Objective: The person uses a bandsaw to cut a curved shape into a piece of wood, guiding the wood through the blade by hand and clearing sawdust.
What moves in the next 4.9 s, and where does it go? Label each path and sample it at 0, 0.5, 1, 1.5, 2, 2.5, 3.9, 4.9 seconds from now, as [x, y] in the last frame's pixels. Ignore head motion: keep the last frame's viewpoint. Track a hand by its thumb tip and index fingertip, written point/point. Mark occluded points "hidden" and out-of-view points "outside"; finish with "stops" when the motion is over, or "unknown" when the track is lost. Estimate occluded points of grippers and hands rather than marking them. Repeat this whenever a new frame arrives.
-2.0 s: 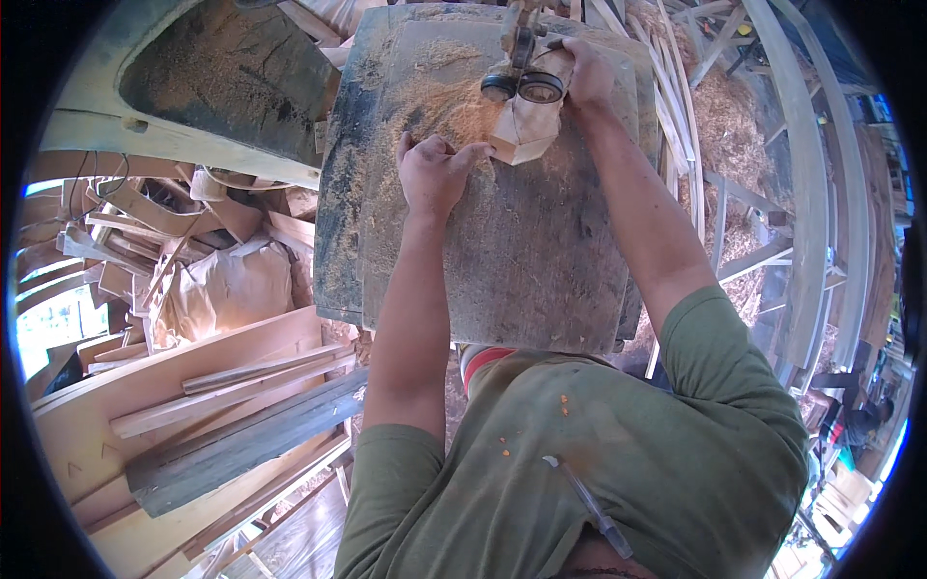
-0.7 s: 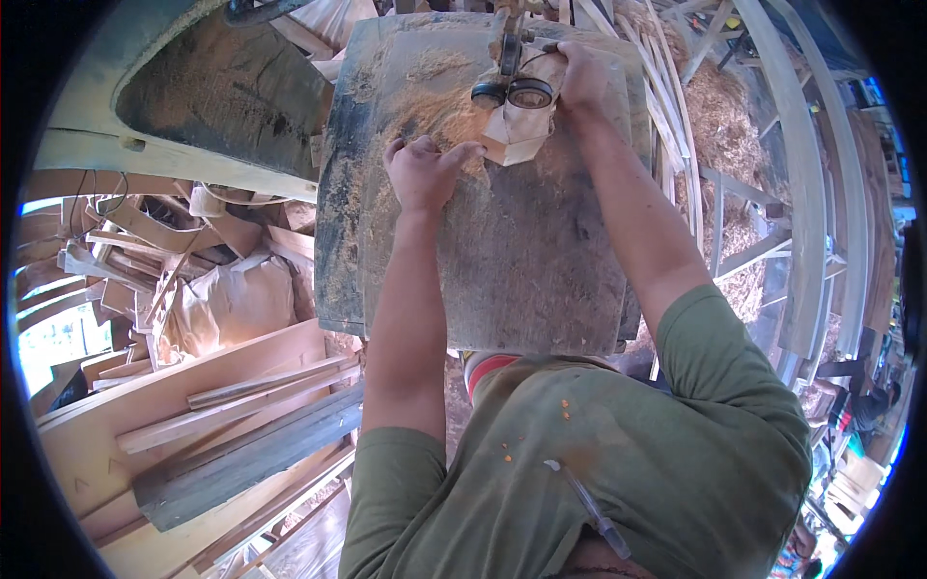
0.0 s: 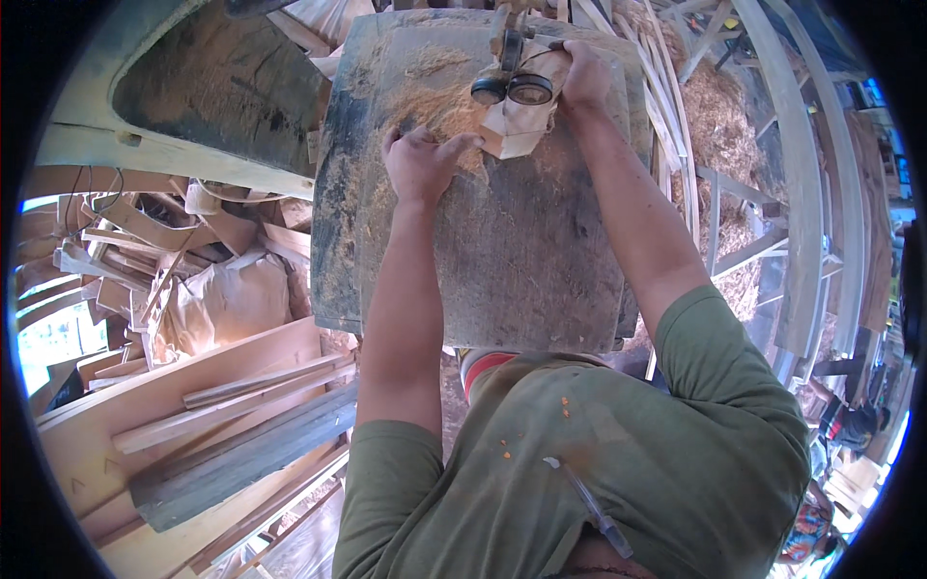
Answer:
left hand: [483, 141]/[436, 159] [486, 137]/[440, 153] [485, 136]/[438, 151] [482, 135]/[437, 148] [483, 132]/[434, 144] stops
right hand: [562, 50]/[560, 43] [567, 48]/[566, 43] [567, 42]/[562, 45] [571, 40]/[561, 43] [572, 38]/[559, 43] [578, 36]/[560, 36] stops

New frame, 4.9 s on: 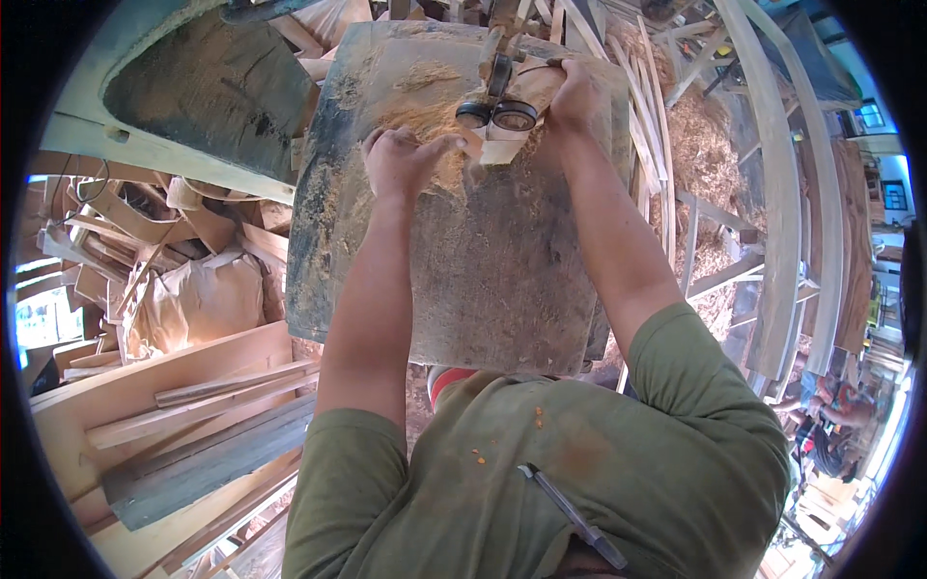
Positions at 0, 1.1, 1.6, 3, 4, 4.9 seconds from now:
curved wooden block: [508, 129] [570, 263] [581, 251] [568, 268] [496, 229] [491, 183]
thin wood offcut: hidden [452, 81] [451, 77] [229, 273] hidden hidden
left hand: [461, 147]/[415, 156] [468, 72]/[452, 91] [429, 83]/[424, 78] [270, 262]/[270, 262] [441, 292]/[439, 255] [452, 242]/[458, 212]
right hand: [566, 61]/[553, 63] [596, 209]/[597, 202] [634, 194]/[628, 197] [562, 309]/[605, 303] [473, 286]/[526, 229] [439, 241]/[521, 171]

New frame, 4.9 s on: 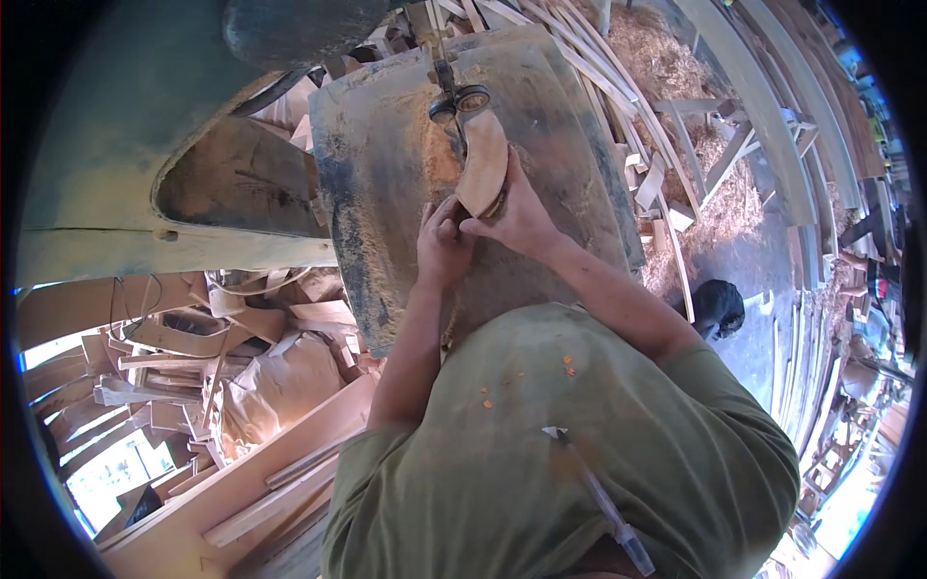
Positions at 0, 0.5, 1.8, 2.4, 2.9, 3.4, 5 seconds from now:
left hand: [477, 224]/[470, 198] [474, 222]/[470, 205] [472, 212]/[468, 193] [476, 209]/[462, 187] [481, 208]/[464, 188] [481, 208]/[465, 195] [455, 101]/[465, 104]
right hand: [465, 224]/[500, 141] [463, 223]/[494, 140] [466, 214]/[491, 130] [469, 206]/[484, 124] [477, 202]/[486, 122] [477, 201]/[483, 121] [482, 206]/[505, 140]

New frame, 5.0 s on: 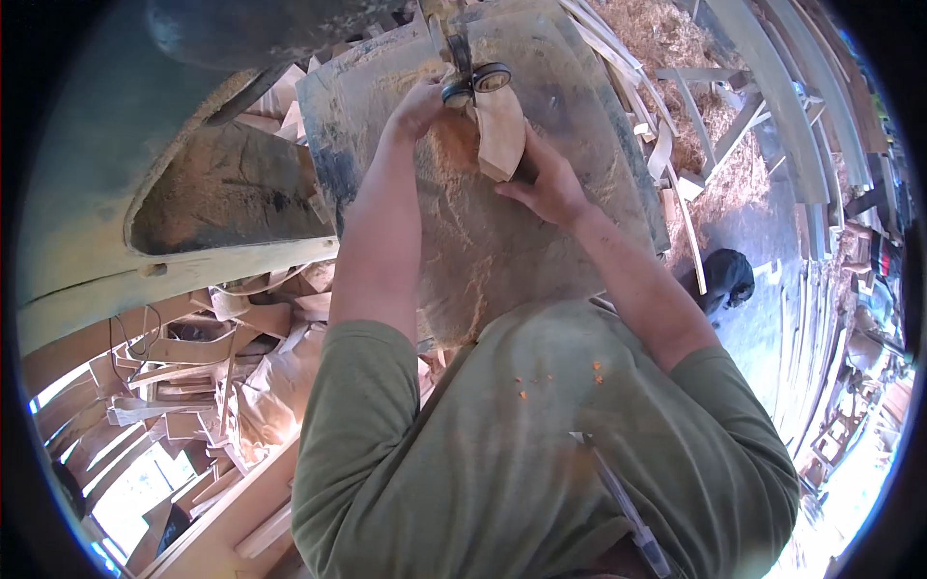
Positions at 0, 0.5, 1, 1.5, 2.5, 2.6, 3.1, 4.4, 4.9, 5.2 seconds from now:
right hand: [498, 191]/[519, 119] [499, 186]/[515, 112] [500, 183]/[517, 109] [501, 182]/[513, 102] stops

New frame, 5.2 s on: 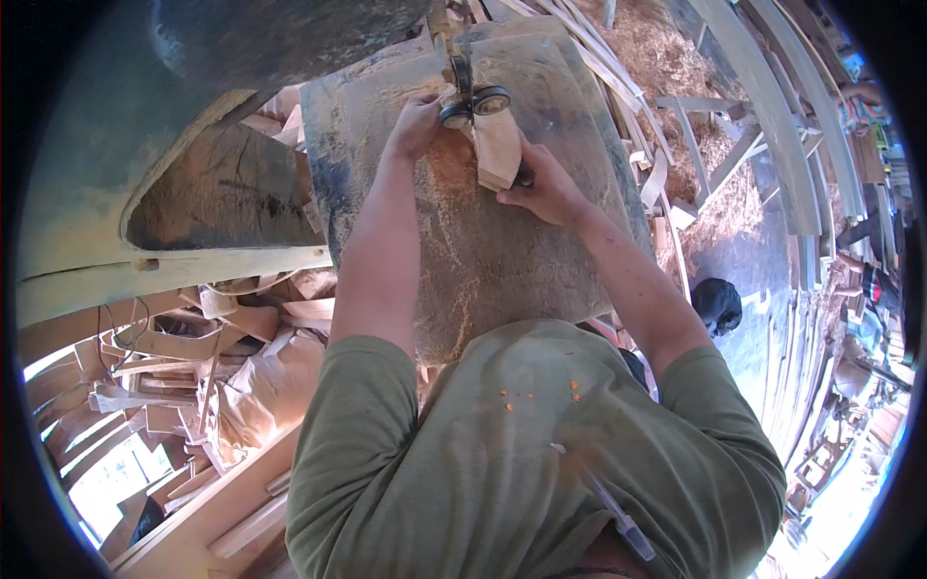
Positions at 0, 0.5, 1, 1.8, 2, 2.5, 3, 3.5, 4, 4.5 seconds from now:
left hand: [450, 92]/[461, 98] [448, 91]/[460, 95] [447, 90]/[459, 95] [442, 85]/[456, 92] [442, 86]/[452, 96] [441, 85]/[444, 101] [448, 103]/[446, 93] [430, 86]/[441, 89] [431, 78]/[443, 90] [430, 80]/[436, 98]
right hand: [502, 200]/[507, 122] [503, 199]/[504, 121] [505, 198]/[499, 118] [504, 193]/[494, 121] [510, 189]/[515, 136] [506, 184]/[512, 138] [507, 181]/[512, 136] [506, 179]/[509, 133] stops

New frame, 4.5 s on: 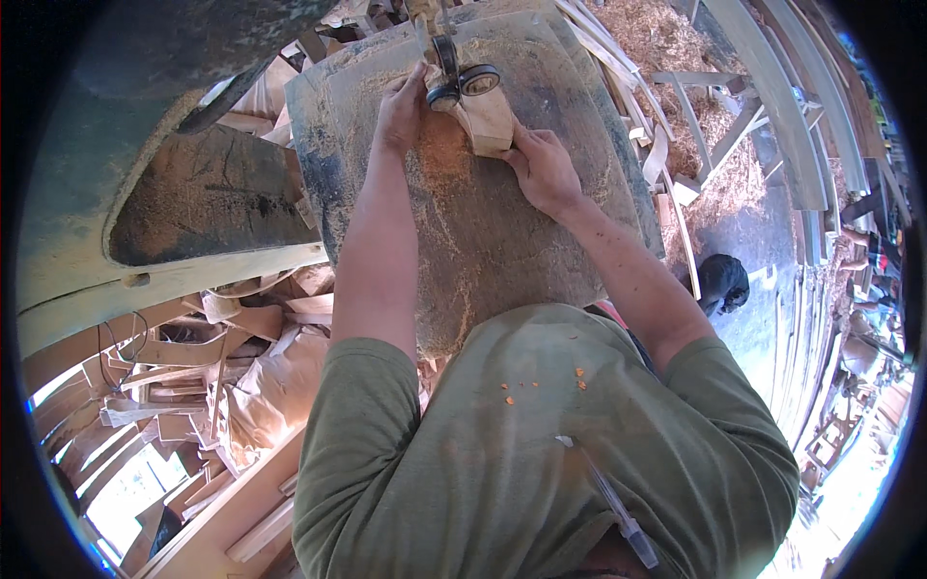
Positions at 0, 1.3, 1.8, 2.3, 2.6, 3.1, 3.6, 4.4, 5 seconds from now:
left hand: [420, 64]/[427, 82] [449, 93]/[443, 61] [418, 59]/[445, 58] [436, 91]/[428, 68] [429, 80]/[435, 73] [413, 65]/[436, 60] stops

